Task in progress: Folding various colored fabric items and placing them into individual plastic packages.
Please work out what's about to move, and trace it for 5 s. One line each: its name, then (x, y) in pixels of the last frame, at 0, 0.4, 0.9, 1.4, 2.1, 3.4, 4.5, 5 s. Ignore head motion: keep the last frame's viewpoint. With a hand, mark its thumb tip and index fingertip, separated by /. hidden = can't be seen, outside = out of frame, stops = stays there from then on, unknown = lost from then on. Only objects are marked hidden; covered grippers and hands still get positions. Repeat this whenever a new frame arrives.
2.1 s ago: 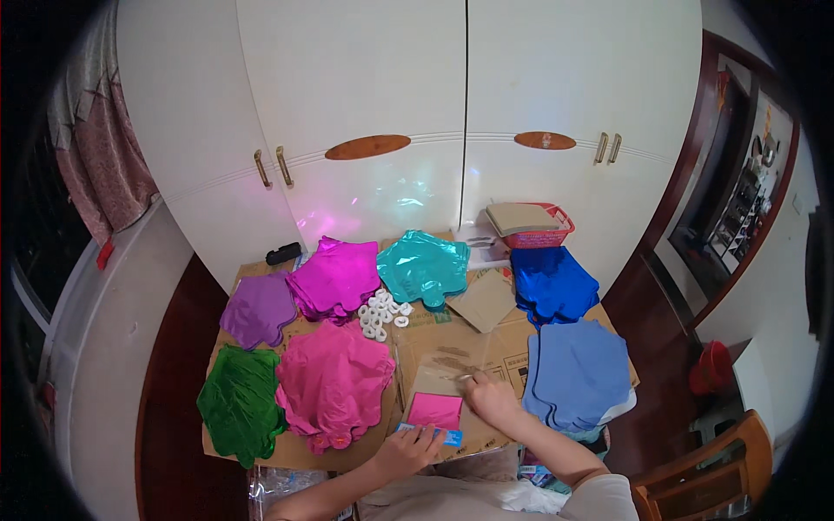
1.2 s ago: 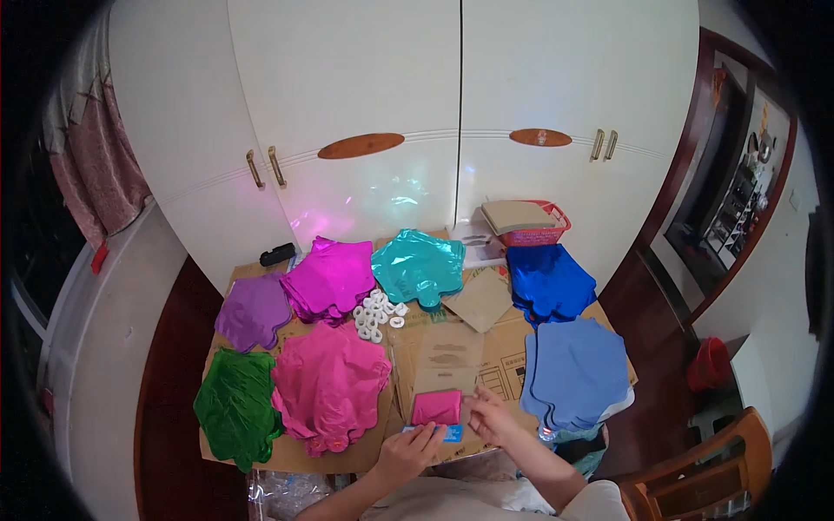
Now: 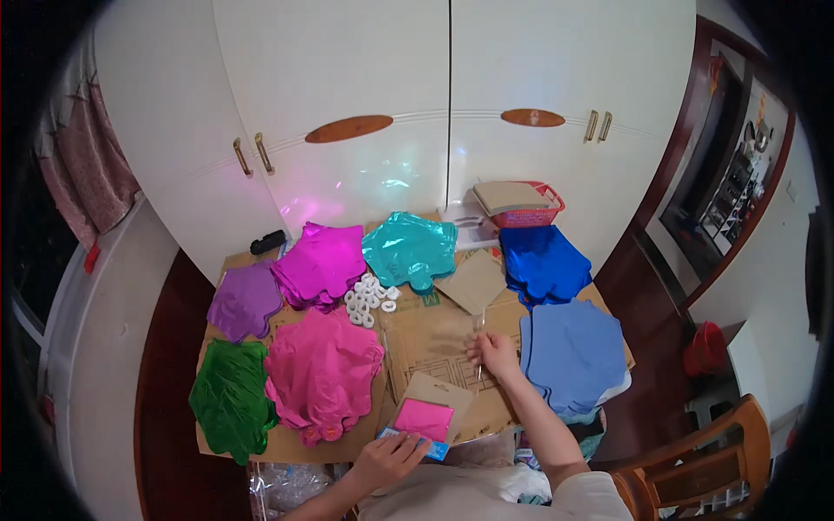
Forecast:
folded pink foil bundle on backing card: (425, 417) (422, 417) (422, 419) (422, 420) (422, 421) (435, 415) (426, 405) (426, 385)
left hand: (414, 454)/(427, 442) (415, 456)/(428, 442) (416, 456)/(429, 443) (416, 457)/(427, 445) (415, 459)/(427, 445) (437, 453)/(447, 440) (430, 437)/(437, 424) (432, 422)/(441, 407)
right hand: (477, 335)/(472, 339) (468, 402)/(469, 406) (466, 403)/(466, 400) (466, 397)/(466, 396) (481, 372)/(482, 368) (453, 381)/(456, 378) (424, 382)/(422, 378) (437, 371)/(435, 366)

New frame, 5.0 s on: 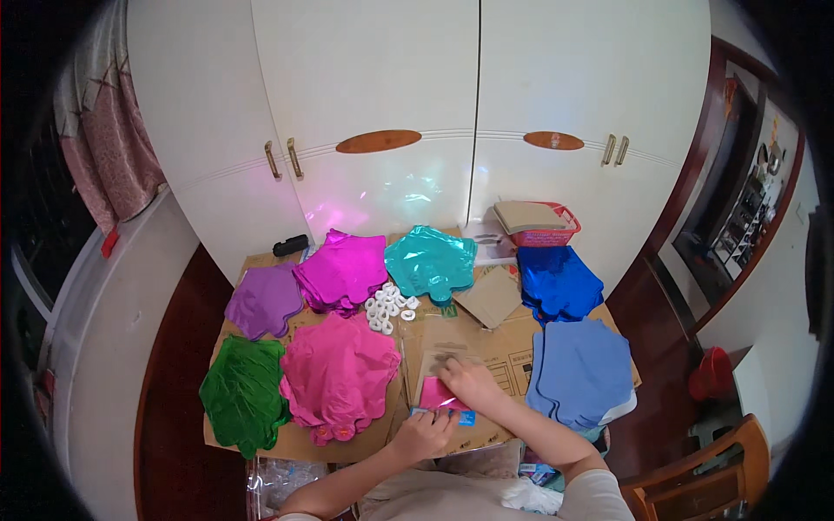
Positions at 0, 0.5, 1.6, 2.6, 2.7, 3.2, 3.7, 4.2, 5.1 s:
folded pink foil bundle on backing card: (440, 392) (441, 380) (450, 365) (442, 375) (441, 375) (439, 370) stops
left hand: (443, 428)/(453, 414) (438, 420)/(448, 401) (416, 396)/(409, 381) (413, 394)/(412, 393) (410, 396)/(409, 392) (409, 393)/(411, 392) (410, 391)/(412, 394) (412, 394)/(413, 395) (401, 384)/(406, 393)
right hand: (452, 380)/(450, 374) (470, 367)/(473, 350) (471, 389)/(461, 386) (459, 400)/(456, 393) (459, 400)/(456, 393) (456, 398)/(453, 390) (456, 394)/(456, 386) (464, 383)/(458, 384) (454, 392)/(451, 392)

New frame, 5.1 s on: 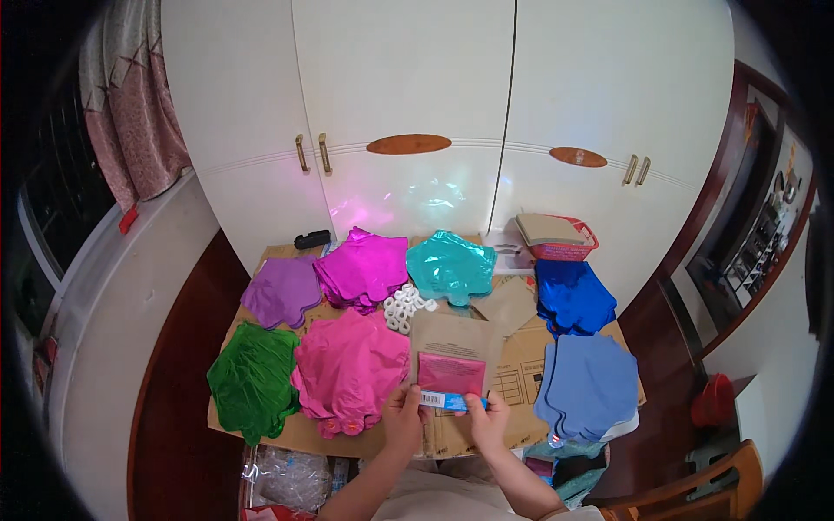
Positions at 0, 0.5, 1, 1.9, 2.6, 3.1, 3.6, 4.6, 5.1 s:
folded pink foil bundle on backing card: (452, 371) (448, 376) (447, 371) (445, 367) (475, 390) (476, 393) (467, 385) stops
clear plastic bag: (453, 361) (449, 365) (449, 363) (445, 365) (476, 388) (476, 391) (468, 383) stops
left hand: (414, 384)/(418, 392) (414, 393)/(413, 403) (427, 402)/(418, 393) (421, 401)/(424, 398) (466, 386)/(462, 379) (528, 360)/(528, 358) (411, 446)/(407, 443) (424, 427)/(422, 427) (425, 415)/(424, 412)
right hand: (466, 395)/(463, 395) (461, 403)/(464, 398) (463, 405)/(466, 400) (466, 402)/(476, 391) (477, 428)/(481, 413) (465, 425)/(462, 410) (457, 418)/(459, 412) (450, 421)/(449, 411) (459, 406)/(455, 380)

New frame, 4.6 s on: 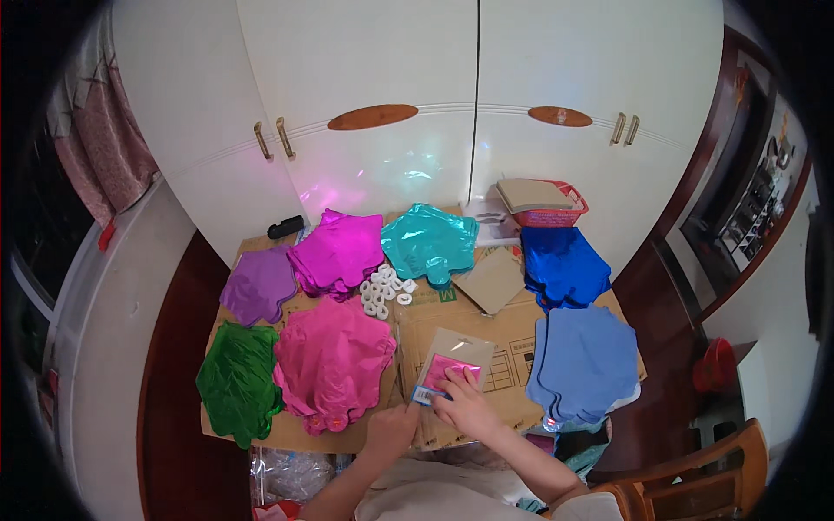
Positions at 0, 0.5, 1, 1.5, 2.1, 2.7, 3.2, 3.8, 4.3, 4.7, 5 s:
folded pink foil bundle on backing card: (451, 370) (451, 370) (447, 372) (446, 373) (443, 382) (444, 387) (450, 392) (450, 391) (454, 390) (456, 392) (503, 423)
clear plastic bag: (452, 367) (453, 368) (449, 370) (448, 370) (445, 380) (445, 385) (450, 389) (450, 389) (454, 388) (456, 386) (503, 418)
left hand: (412, 417)/(409, 416) (412, 404)/(410, 401) (448, 422)/(445, 418) (472, 429)/(468, 423) (470, 439)/(468, 432) (389, 434)/(393, 432) (405, 444)/(415, 438) (418, 427)/(415, 423) (433, 417)/(413, 403) (434, 425)/(432, 417) (466, 445)/(469, 438)
right hand: (439, 408)/(436, 398) (447, 392)/(440, 365) (444, 391)/(432, 368) (444, 394)/(432, 367) (447, 406)/(430, 381) (447, 409)/(437, 393) (476, 434)/(467, 423) (465, 433)/(471, 428) (464, 426)/(489, 388) (476, 420)/(476, 414) (533, 434)/(529, 431)

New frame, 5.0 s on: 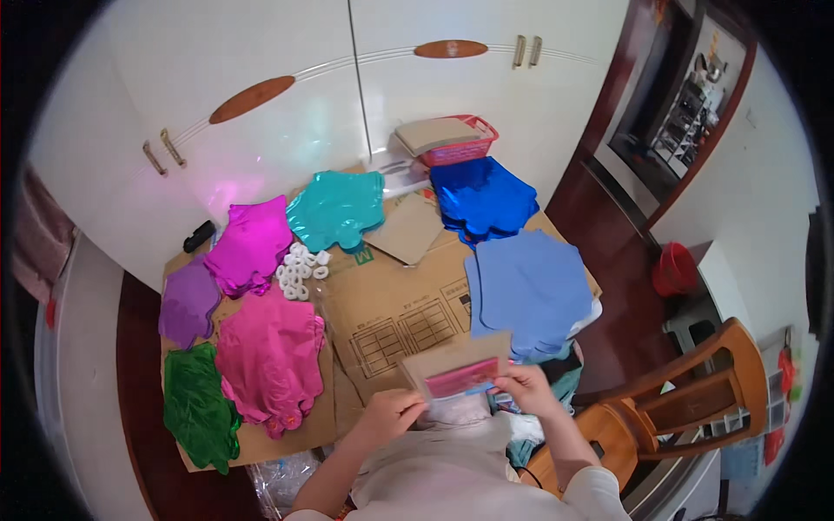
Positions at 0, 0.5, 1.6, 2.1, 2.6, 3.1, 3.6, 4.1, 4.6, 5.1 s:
folded pink foil bundle on backing card: (459, 375) (538, 391) hidden hidden hidden hidden hidden hidden hidden hidden
clear plastic bag: (457, 370) (538, 388) hidden hidden hidden hidden hidden hidden hidden hidden
pink foil star sheet: (270, 358) (270, 358) (270, 358) (266, 351) (277, 306) (339, 245) (391, 324) (403, 321) stops
light blue foil star sheet: (533, 288) (533, 288) (533, 288) (533, 288) (533, 288) (533, 288) (533, 288) (533, 288) (540, 280) (551, 269)
left hand: (426, 408)/(427, 400) (426, 427)/(428, 418) (244, 486)/(238, 483) (248, 422)/(242, 411) (286, 406)/(262, 386) (295, 405)/(264, 377) (289, 391)/(259, 380) (410, 368)/(401, 331) (402, 267)/(405, 258) (458, 274)/(462, 263)
right hand: (495, 380)/(489, 377) (554, 392)/(558, 383) (270, 419)/(263, 404) (265, 397)/(272, 392) (297, 277)/(286, 277) (356, 270)/(354, 264) (391, 392)/(383, 373) (495, 325)/(499, 320) (506, 311)/(508, 313) (568, 271)/(566, 272)

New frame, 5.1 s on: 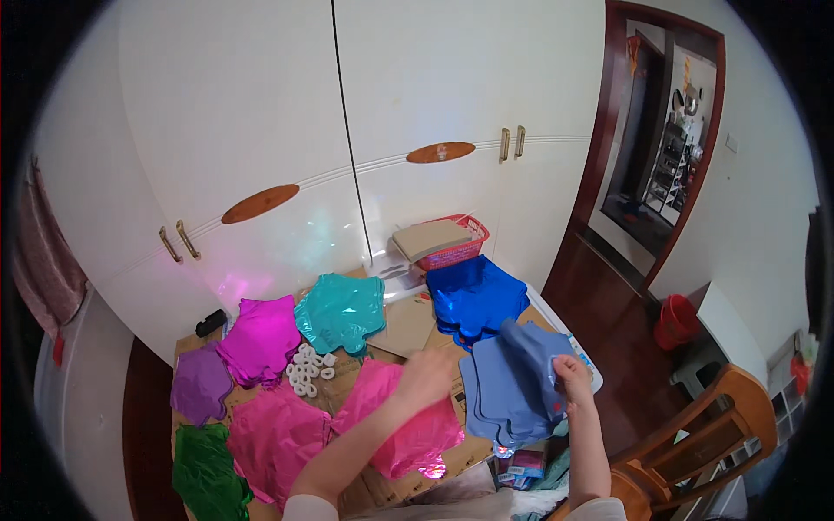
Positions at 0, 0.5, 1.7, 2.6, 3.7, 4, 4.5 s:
light blue foil star sheet: (537, 361) (617, 305) (488, 293) (461, 223) (349, 305) (369, 249) (270, 290)
dark blue foil star sheet: (477, 296) (477, 296) (454, 281) (440, 188) (373, 215) (360, 221) hidden
teal foil star sheet: (340, 310) (340, 310) (340, 310) (340, 310) (326, 320) (369, 254) hidden
left hand: (450, 374)/(453, 363) (499, 423)/(512, 391) (445, 328)/(447, 303) (419, 336)/(418, 319) (331, 351)/(326, 342) (340, 352)/(336, 347) (287, 374)/(281, 368)
right hand: (553, 359)/(552, 361) (644, 299)/(645, 296) (452, 307)/(457, 312) (413, 249)/(404, 241) (331, 328)/(342, 329) (372, 233)/(378, 235) (261, 335)/(257, 331)

